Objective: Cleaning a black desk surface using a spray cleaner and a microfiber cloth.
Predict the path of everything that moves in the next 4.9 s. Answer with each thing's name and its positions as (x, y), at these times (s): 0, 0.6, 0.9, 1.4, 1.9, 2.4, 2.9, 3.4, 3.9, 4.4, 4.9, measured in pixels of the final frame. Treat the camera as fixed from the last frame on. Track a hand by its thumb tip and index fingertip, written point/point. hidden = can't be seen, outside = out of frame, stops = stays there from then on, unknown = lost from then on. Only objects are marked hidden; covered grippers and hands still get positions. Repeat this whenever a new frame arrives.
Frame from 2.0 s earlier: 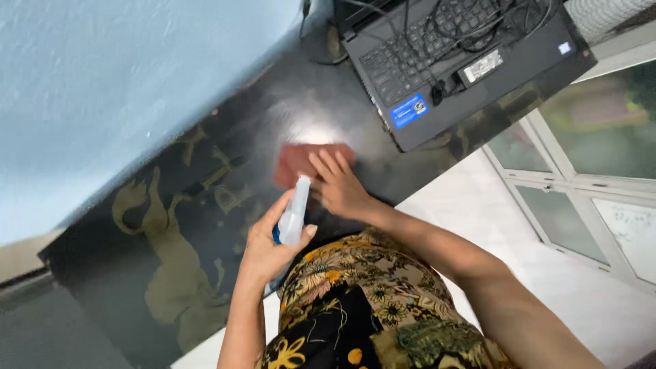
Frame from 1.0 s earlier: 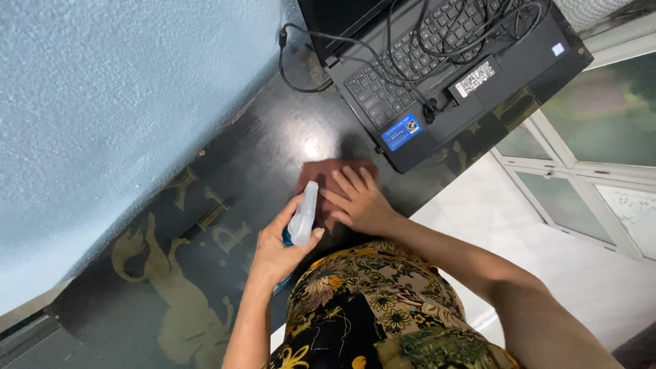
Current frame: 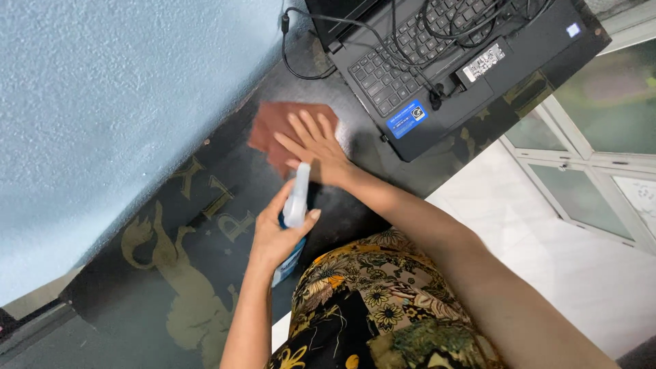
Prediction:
reddish-brown microfiber cloth: (292, 134) (336, 184) (271, 128) (313, 139) (319, 178) (269, 212) (228, 169) (287, 100) (306, 173) (221, 201) (294, 152)
blue spray bottle with white nozzle: (292, 220) (300, 231) (298, 225) (293, 239) (293, 238) (282, 260) (268, 279) (257, 311) (246, 327) (244, 351) (229, 368)
left hand: (318, 216)/(296, 181) (327, 228)/(306, 193) (324, 222)/(303, 185) (317, 233)/(299, 198) (319, 233)/(298, 198) (306, 250)/(280, 216) (287, 266)/(255, 242) (272, 297)/(247, 271) (264, 316)/(244, 286) (256, 339)/(238, 310) (237, 358)/(222, 325)
right hand: (290, 164)/(279, 134) (340, 213)/(328, 190) (270, 160)/(259, 129) (317, 170)/(304, 142) (330, 209)/(313, 186) (289, 243)/(265, 223) (240, 199)/(217, 174) (269, 124)/(268, 92) (310, 199)/(300, 174) (219, 225)/(213, 195) (293, 174)/(285, 148)

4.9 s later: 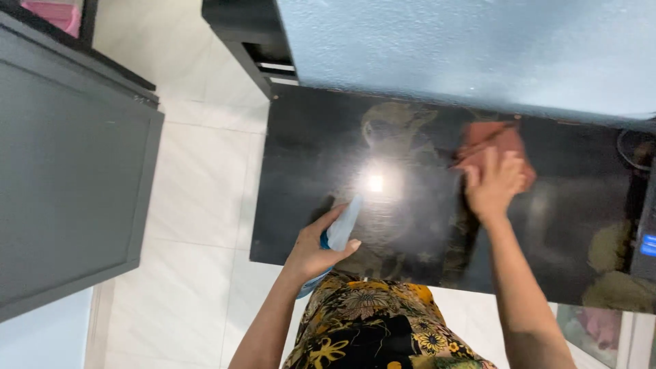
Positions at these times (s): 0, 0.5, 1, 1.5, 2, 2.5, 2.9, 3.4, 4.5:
reddish-brown microfiber cloth: (495, 157) (333, 103) (387, 116) (472, 126) (306, 171) (516, 156) (331, 182) (479, 233) (272, 217)
blue spray bottle with white nozzle: (331, 241) (299, 245) (285, 249) (293, 248) (309, 251) (344, 216) (348, 225) (337, 239) (259, 283)
left hand: (360, 244)/(346, 206) (321, 242)/(312, 209) (308, 246)/(298, 214) (318, 246)/(303, 212) (335, 249)/(318, 216) (371, 214)/(353, 181) (373, 224)/(356, 192) (358, 242)/(340, 206) (274, 276)/(253, 248)
right hand: (470, 168)/(492, 148) (311, 121)/(322, 93) (368, 141)/(379, 111) (440, 124)/(469, 112) (306, 196)/(299, 169) (486, 160)/(512, 146) (334, 211)/(331, 186) (469, 266)/(467, 239) (286, 251)/(269, 231)

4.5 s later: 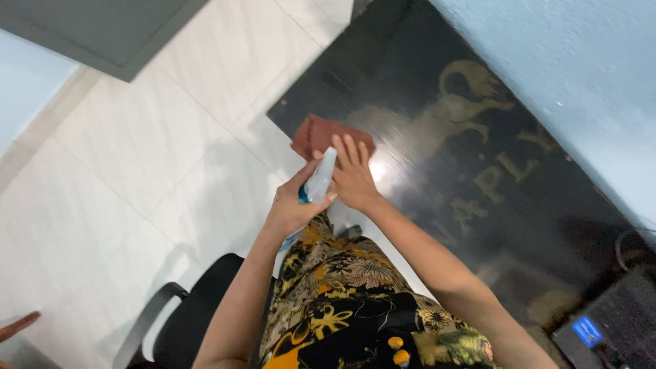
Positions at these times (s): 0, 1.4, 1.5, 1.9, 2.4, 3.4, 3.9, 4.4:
reddish-brown microfiber cloth: (331, 140) (348, 71) (369, 85) (395, 203) (351, 113) (335, 115) (366, 55) (557, 171)
blue spray bottle with white nozzle: (311, 195) (302, 183) (307, 183) (337, 195) (329, 179) (315, 174) (314, 182) (390, 200)
left hand: (334, 197)/(318, 159) (321, 192)/(310, 154) (327, 192)/(316, 154) (354, 208)/(345, 168) (345, 192)/(338, 154) (332, 186)/(327, 148) (338, 188)/(330, 154) (416, 216)/(412, 173)
right hand: (325, 180)/(320, 152) (326, 97)/(336, 68) (345, 110)/(358, 82) (373, 226)/(385, 200) (334, 143)/(338, 113) (321, 145)/(327, 110) (341, 80)/(353, 50) (528, 167)/(559, 156)

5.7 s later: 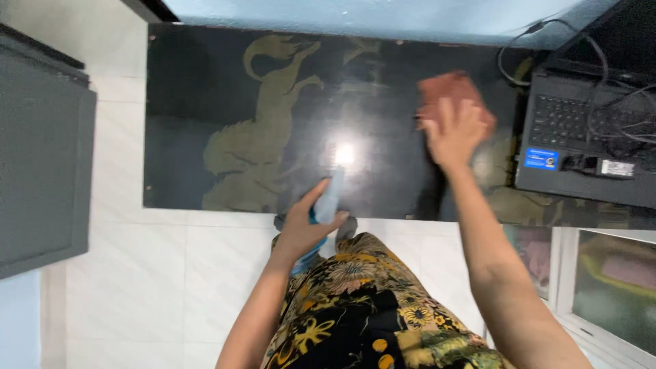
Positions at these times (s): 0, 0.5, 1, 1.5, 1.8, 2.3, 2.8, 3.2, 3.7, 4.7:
reddish-brown microfiber cloth: (453, 107) (342, 133) (463, 153) (345, 180) (477, 186) (425, 180) (464, 151) (412, 138) (398, 151) (313, 175)
blue spray bottle with white nozzle: (320, 217) (285, 233) (341, 228) (366, 235) (388, 234) (376, 230) (355, 224) (339, 224) (294, 229) (264, 230)
left hand: (346, 217)/(330, 180) (308, 232)/(294, 198) (360, 238)/(357, 202) (386, 247)/(384, 211) (408, 249)/(406, 213) (394, 244)/(393, 206) (376, 235)/(370, 198) (358, 232)/(353, 195) (317, 230)/(303, 196) (283, 235)/(272, 197)
right hand: (428, 123)/(446, 98) (320, 149)/(336, 128) (435, 165)/(456, 149) (335, 195)/(342, 169) (459, 199)/(468, 186) (403, 189)/(420, 173) (440, 161)/(453, 145) (389, 145)/(408, 131) (379, 171)/(387, 146) (305, 208)/(304, 178)

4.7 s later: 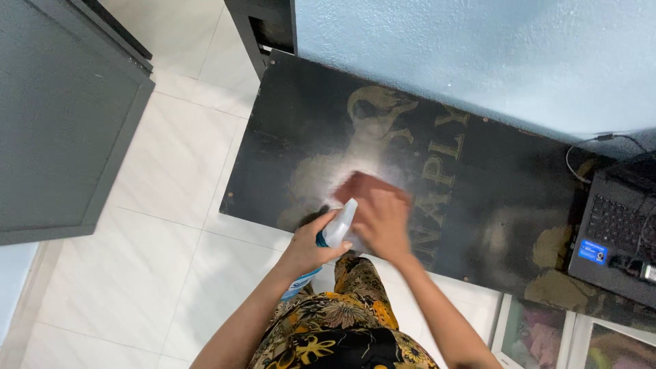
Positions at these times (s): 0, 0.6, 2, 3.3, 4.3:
reddish-brown microfiber cloth: (371, 198) (391, 115) (445, 166) (407, 206) (488, 219)
blue spray bottle with white nozzle: (327, 240) (296, 241) (331, 248) (372, 245) (427, 248)
left hand: (349, 249)/(339, 210) (319, 244)/(305, 210) (355, 253)/(341, 221) (395, 254)/(389, 221) (450, 260)/(440, 224)
right hand: (356, 227)/(362, 199) (361, 120)/(382, 104) (416, 171)/(437, 159) (392, 223)/(399, 202) (465, 227)/(482, 211)

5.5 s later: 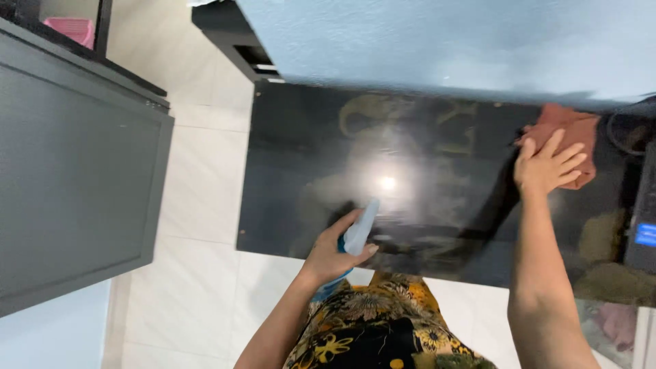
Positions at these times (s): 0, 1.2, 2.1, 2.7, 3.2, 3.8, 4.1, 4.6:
reddish-brown microfiber cloth: (560, 145) (410, 121) (445, 164) (476, 197) (521, 212) (449, 201) (503, 194) (491, 185)
blue spray bottle with white nozzle: (350, 244) (237, 239) (330, 239) (336, 238) (360, 243) (358, 240) (350, 242) (350, 240)
left hand: (376, 249)/(363, 211) (258, 238)/(256, 206) (352, 249)/(350, 212) (358, 250)/(357, 213) (380, 258)/(382, 222) (378, 254)/(380, 218) (372, 256)/(371, 218) (370, 250)/(369, 213)
right hand: (518, 141)/(553, 129) (380, 122)/(398, 104) (409, 169)/(438, 154) (449, 191)/(474, 184) (496, 216)/(517, 204) (428, 213)/(441, 200) (478, 186)/(504, 181) (465, 194)/(483, 178)

